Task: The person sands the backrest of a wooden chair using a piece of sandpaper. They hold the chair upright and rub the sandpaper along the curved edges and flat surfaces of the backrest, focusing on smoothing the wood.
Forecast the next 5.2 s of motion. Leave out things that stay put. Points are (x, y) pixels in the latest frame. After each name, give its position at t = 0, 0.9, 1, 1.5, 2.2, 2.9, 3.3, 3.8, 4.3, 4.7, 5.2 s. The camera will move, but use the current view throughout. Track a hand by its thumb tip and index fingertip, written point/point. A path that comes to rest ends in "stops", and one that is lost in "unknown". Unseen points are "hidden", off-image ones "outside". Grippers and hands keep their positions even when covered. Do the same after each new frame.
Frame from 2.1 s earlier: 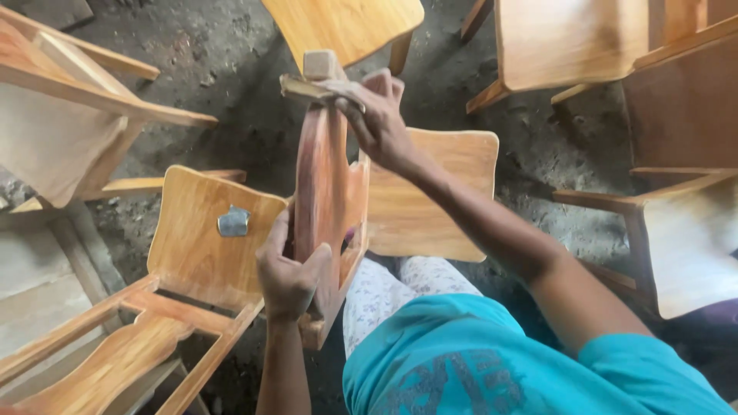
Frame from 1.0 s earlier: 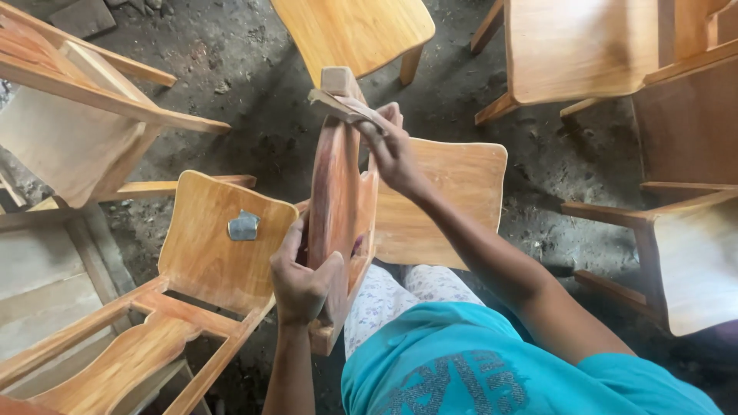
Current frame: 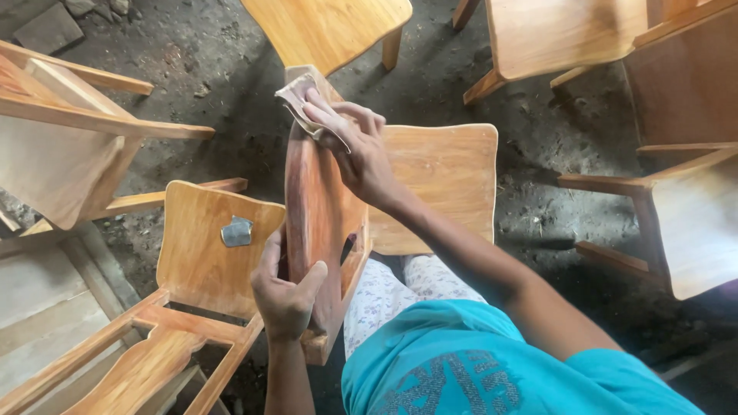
wooden chair with reddish curved backrest: (355, 207) (344, 216) (342, 215) (348, 209) (345, 211) (349, 215) (351, 210) (360, 206) (363, 213) stops
piece of sandpaper: (307, 110) (293, 130) (272, 200) (276, 239) (287, 120) (292, 153) (367, 117) (328, 202) (328, 146) (320, 132) (305, 113)
left hand: (322, 262)/(296, 218) (319, 263)/(293, 216) (317, 265)/(291, 219) (332, 313)/(321, 287) (332, 314)/(324, 306) (331, 311)/(321, 306) (335, 310)/(318, 293) (309, 304)/(274, 257) (298, 294)/(277, 248) (296, 312)/(272, 248) (297, 323)/(282, 252)
right hand: (326, 145)/(314, 113) (308, 160)/(283, 147) (295, 219)/(265, 207) (310, 243)/(281, 236) (322, 143)/(296, 135) (331, 164)/(317, 163) (374, 135)/(364, 112) (327, 246)/(318, 198) (326, 199)/(320, 150) (317, 194)/(308, 144) (324, 149)/(292, 117)

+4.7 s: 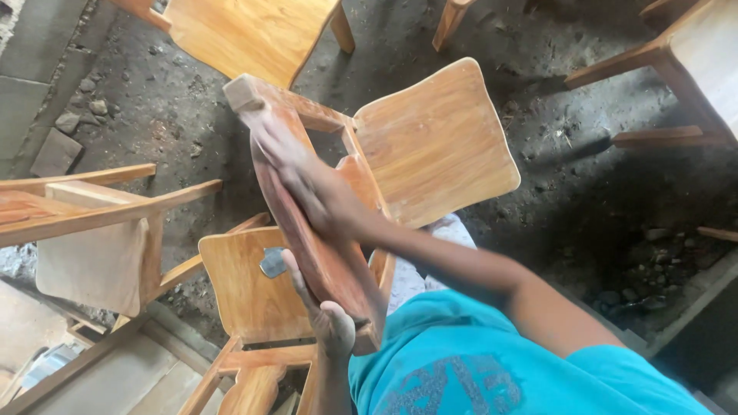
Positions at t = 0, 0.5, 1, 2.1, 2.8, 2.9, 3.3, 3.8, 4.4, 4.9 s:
piece of sandpaper: (268, 129) (247, 118) (253, 154) (234, 85) (294, 123) (297, 119) (298, 128) (270, 105) (271, 107) (259, 113)
left hand: (325, 310)/(286, 260) (334, 320)/(301, 261) (339, 313)/(299, 263) (216, 115)/(202, 119) (265, 143)/(239, 129) (270, 137)/(244, 121) (256, 138)/(249, 125) (249, 111)/(241, 90) (327, 226)/(271, 203) (320, 228)/(273, 202)
right hand: (291, 190)/(263, 146) (279, 144)/(238, 128) (294, 167)/(251, 163) (290, 80)/(279, 43) (304, 124)/(288, 74) (304, 127)/(296, 101) (300, 179)/(272, 66) (280, 118)/(256, 80) (278, 126)/(247, 118) (277, 130)/(258, 132)

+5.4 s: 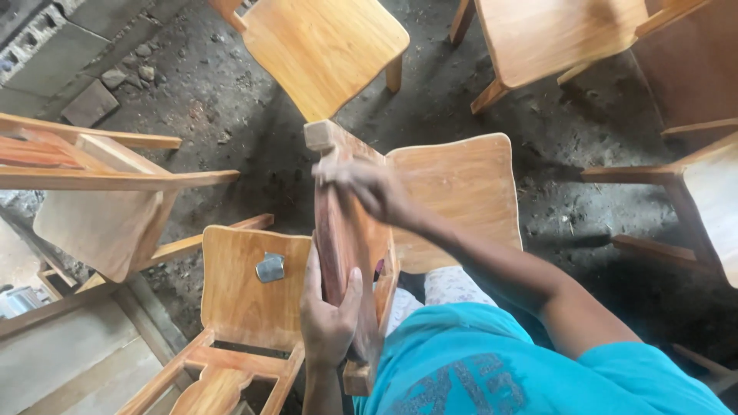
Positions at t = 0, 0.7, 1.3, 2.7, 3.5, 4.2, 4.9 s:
piece of sandpaper: (330, 173) (335, 181) (338, 145) (322, 183) (323, 172) (316, 176) (315, 184)
left hand: (355, 270)/(317, 235) (353, 269)/(317, 238) (354, 272)/(317, 241) (356, 295)/(324, 261) (358, 298)/(321, 263) stops
right hand: (345, 174)/(322, 172) (348, 175)/(332, 172) (355, 150)/(336, 148) (332, 185)/(314, 179) (319, 183)/(318, 192) (317, 177)/(312, 174) (319, 185)/(313, 186)

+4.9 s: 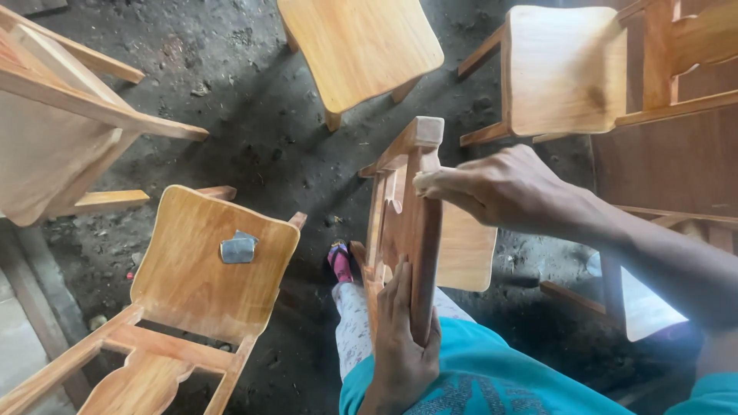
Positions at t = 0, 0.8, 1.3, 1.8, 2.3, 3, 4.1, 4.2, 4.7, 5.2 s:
wooden chair with reddish curved backrest: (415, 231) (422, 234) (417, 232) (431, 237) (451, 231) (451, 230) (480, 168) (482, 167) (476, 153) (483, 156)
piece of sandpaper: (427, 183) (428, 201) (418, 171) (484, 204) (441, 194) (483, 210) (478, 171) (467, 166) (462, 124) (450, 145)
left hand: (439, 312)/(404, 263) (437, 310)/(404, 265) (439, 312)/(406, 263) (406, 305)/(396, 237) (431, 103)/(445, 140) (415, 104)/(429, 141) (438, 90)/(435, 131) (439, 91)/(435, 132) (436, 91)/(435, 131) (445, 86)/(440, 125)
right hand: (437, 186)/(418, 184) (444, 205)/(418, 188) (426, 184)/(409, 174) (496, 215)/(478, 187) (454, 202)/(440, 190) (483, 220)/(472, 215) (471, 176)/(450, 196) (461, 166)/(446, 187) (455, 134)/(451, 149) (442, 158)/(444, 165)

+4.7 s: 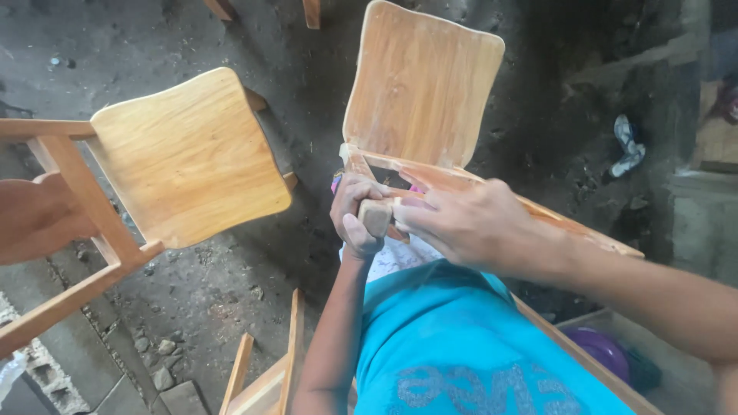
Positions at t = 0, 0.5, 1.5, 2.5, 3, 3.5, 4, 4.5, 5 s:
wooden chair with reddish curved backrest: (415, 165) (423, 164) (431, 184) (429, 186) (433, 186) (433, 195) (440, 203) (432, 212) (453, 222)
piece of sandpaper: (399, 212) (414, 217) (432, 230) (415, 229) (439, 234) (414, 229) (403, 231) (423, 252) (506, 287)
right hand: (415, 232)/(425, 228) (431, 234)/(436, 228) (434, 246)/(439, 240) (435, 253)/(434, 251) (411, 242)/(424, 242) (444, 255)/(430, 246) (424, 257)/(401, 235) (452, 275)/(434, 263) (526, 299)/(489, 285)

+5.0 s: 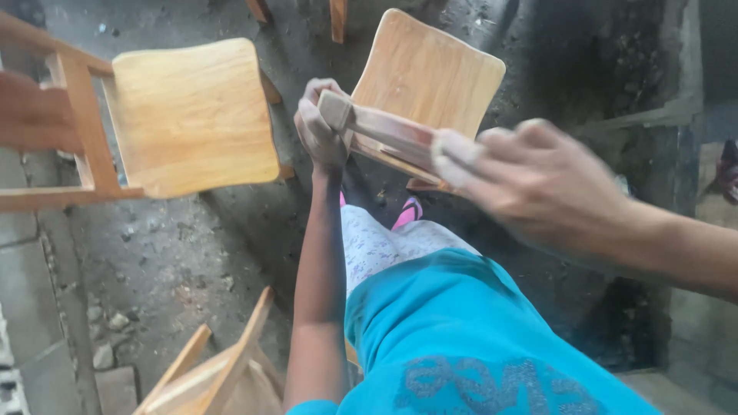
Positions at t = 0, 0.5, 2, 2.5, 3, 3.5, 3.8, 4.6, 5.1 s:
wooden chair with reddish curved backrest: (413, 129) (416, 144) (403, 126) (406, 99) (407, 94) (401, 93) (403, 93) (399, 116) (411, 111)
piece of sandpaper: (445, 152) (358, 132) (372, 118) (357, 102) (386, 110) (363, 102) (378, 109) (454, 146) (404, 115)
right hand: (465, 171)/(428, 146) (381, 164)/(379, 153) (395, 150)/(384, 131) (369, 124)/(377, 130) (390, 135)/(411, 141) (375, 127)/(389, 136) (390, 144)/(372, 117) (475, 170)/(444, 148) (408, 138)/(416, 143)

